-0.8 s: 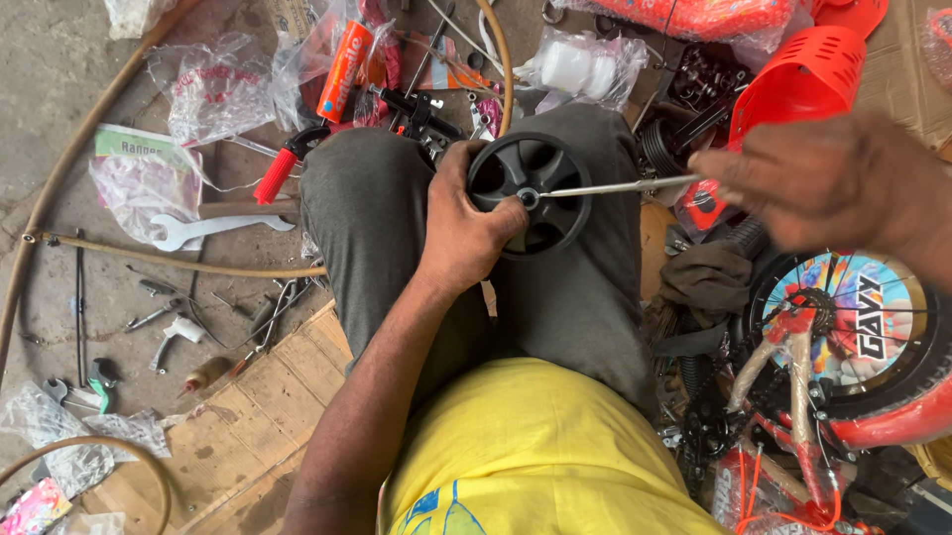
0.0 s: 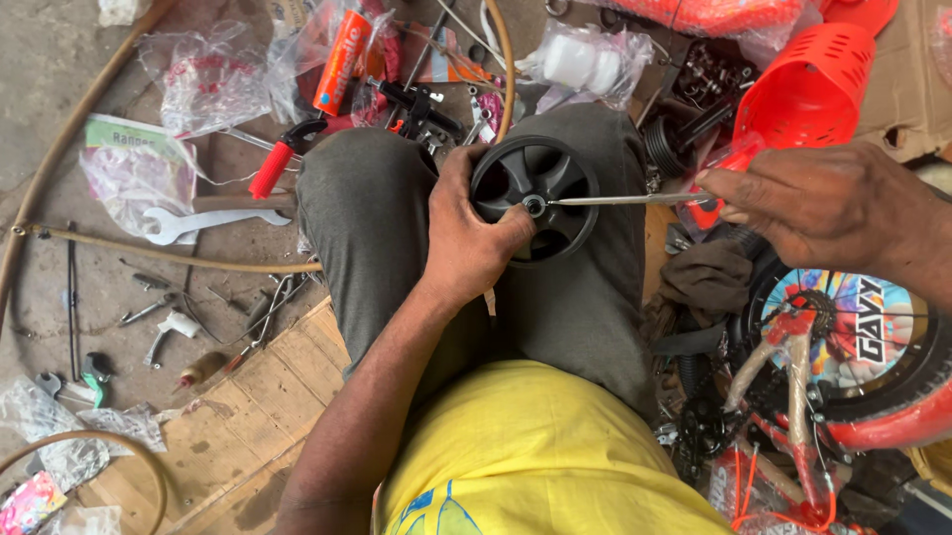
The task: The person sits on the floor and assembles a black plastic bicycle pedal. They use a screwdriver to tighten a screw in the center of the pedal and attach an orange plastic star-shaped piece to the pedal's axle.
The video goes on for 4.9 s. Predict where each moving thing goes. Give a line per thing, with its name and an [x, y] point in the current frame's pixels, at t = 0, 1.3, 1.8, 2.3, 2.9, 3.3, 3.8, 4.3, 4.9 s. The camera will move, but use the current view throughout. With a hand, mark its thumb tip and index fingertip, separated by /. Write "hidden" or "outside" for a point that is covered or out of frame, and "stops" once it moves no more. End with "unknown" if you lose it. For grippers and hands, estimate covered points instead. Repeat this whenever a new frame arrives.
black plastic spoked wheel: [534, 202] [356, 74] [302, 57] [380, 75] [441, 81] [489, 79] [483, 80] [497, 81] [488, 90]
green-handled screwdriver: [681, 198] [547, 125] [517, 197] stops
orange star-shaped plastic cap: hidden hidden [406, 127] [449, 107] [534, 66] [566, 46] [575, 44] [511, 82] [506, 93]
left hand: [524, 207]/[502, 155] [271, 59]/[287, 92] [225, 52]/[245, 63] [261, 37]/[314, 13] [356, 35]/[394, 45] [426, 16]/[454, 44] [419, 19]/[447, 54] [446, 30]/[465, 69] [471, 41]/[467, 76]
right hand: [732, 219]/[710, 183] [555, 137]/[564, 131] [419, 167]/[415, 160] [389, 141]/[383, 120] [552, 56]/[539, 39] [581, 76]/[579, 35] [619, 30]/[555, 26] [504, 112]/[514, 52] [509, 116]/[510, 79]

